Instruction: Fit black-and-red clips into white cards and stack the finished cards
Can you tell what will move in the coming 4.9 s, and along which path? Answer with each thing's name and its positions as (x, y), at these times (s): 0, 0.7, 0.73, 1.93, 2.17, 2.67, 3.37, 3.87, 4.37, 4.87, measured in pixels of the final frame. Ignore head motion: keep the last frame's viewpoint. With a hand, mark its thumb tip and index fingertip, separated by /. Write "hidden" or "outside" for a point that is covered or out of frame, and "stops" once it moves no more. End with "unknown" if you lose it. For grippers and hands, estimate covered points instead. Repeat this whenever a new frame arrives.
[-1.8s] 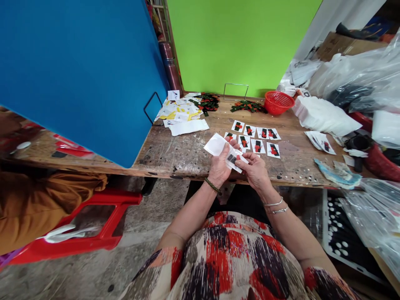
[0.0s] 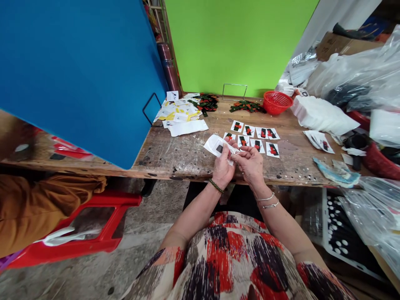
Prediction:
small white plastic pouch: (221, 149) (233, 154) (234, 154) (313, 144) (323, 142) stops
white card with black-and-red clip: (225, 152) (234, 154) (235, 154) (313, 145) (324, 144) stops
small white plastic pouch: hidden hidden hidden hidden (191, 124) (188, 125) (207, 119) (217, 149) (229, 146) (226, 148)
left hand: (226, 144)/(229, 138) (235, 147)/(237, 144) (236, 147)/(236, 144) (233, 138)/(233, 135) (197, 126)/(198, 121) (189, 126)/(187, 122) (203, 115)/(201, 120) (218, 146)/(214, 144) (226, 156)/(226, 155) (224, 157)/(224, 154)
right hand: (232, 153)/(242, 149) (242, 151)/(245, 153) (244, 150)/(246, 153) unknown

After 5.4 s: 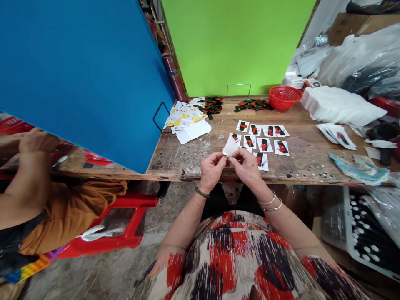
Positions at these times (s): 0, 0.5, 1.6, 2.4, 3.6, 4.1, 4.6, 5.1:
small white plastic pouch: (231, 147) (226, 146) (234, 144) (223, 156) (224, 152) (223, 155) (224, 152) (226, 149)
white card with black-and-red clip: (281, 148) (281, 148) (281, 148) (281, 148) (281, 148) (281, 147) (268, 153) (248, 164)
left hand: (228, 157)/(228, 157) (219, 156)/(220, 158) (234, 161)/(234, 162) (215, 144)/(222, 140) (223, 138)/(229, 143) (224, 141)/(229, 146) (224, 137)/(230, 142) (221, 134)/(229, 138)
right hand: (229, 157)/(232, 160) (232, 158)/(229, 160) (239, 149)/(235, 147) (224, 163)/(225, 158) (281, 147)/(287, 148) (276, 147)/(281, 144) unknown

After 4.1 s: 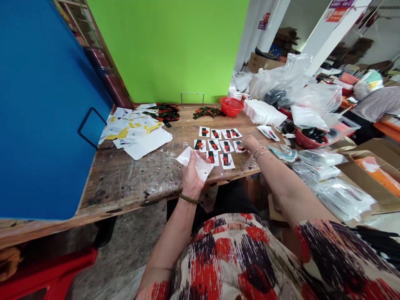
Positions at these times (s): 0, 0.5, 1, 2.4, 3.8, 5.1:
small white plastic pouch: (195, 163) (195, 159) (197, 156) (202, 159) (211, 155) (236, 152)
white card with black-and-red clip: (239, 147) (234, 152) (220, 166) (215, 160) (225, 149) (262, 139)
left hand: (193, 149)/(199, 153) (192, 145)/(199, 149) (189, 142)/(198, 145) (197, 145)/(203, 147) (209, 149)/(210, 147) (240, 141)/(236, 147)

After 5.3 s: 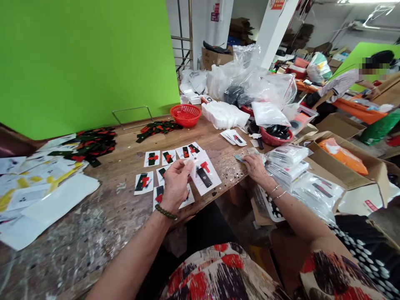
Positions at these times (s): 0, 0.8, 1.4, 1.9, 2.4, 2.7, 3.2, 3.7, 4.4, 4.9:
small white plastic pouch: (203, 172) (223, 146) (230, 136) (232, 137) (228, 137) (225, 138) (226, 137) stops
white card with black-and-red clip: (204, 174) hidden hidden (233, 137) (229, 138) (227, 139) (228, 139) hidden hidden (227, 137)
stack of packaged clip cards: (233, 137) (233, 137) (230, 137) (232, 138) (228, 138) (225, 138) (226, 138) (225, 136) stops
left hand: (195, 161)/(190, 163) (210, 156)/(207, 152) (152, 188)/(149, 185) (126, 201)/(122, 198) (132, 198)/(129, 197) (137, 197)/(133, 195) (185, 162)/(183, 156) (222, 142)/(221, 134) (221, 142)/(222, 138) (220, 139)/(219, 136)

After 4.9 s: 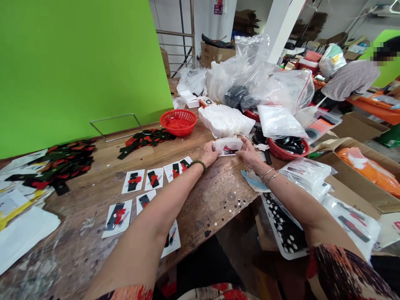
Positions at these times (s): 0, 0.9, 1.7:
right hand: (238, 152)/(240, 137) (237, 152)/(237, 141) (236, 143)/(236, 141)

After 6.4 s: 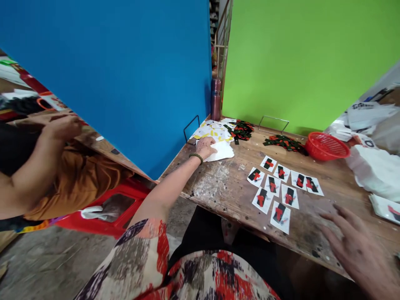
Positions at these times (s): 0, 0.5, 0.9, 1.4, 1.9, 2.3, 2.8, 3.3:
small white plastic pouch: (219, 150) (216, 147) (220, 149) (238, 149) (239, 173) (243, 180) (246, 179) (242, 178)
left hand: (215, 152)/(215, 145) (213, 142)/(210, 147) (216, 149)/(215, 147) (210, 147)/(211, 139) (240, 190)/(237, 182) (238, 195)/(234, 189) (235, 192)/(235, 192) (233, 190)/(234, 193)

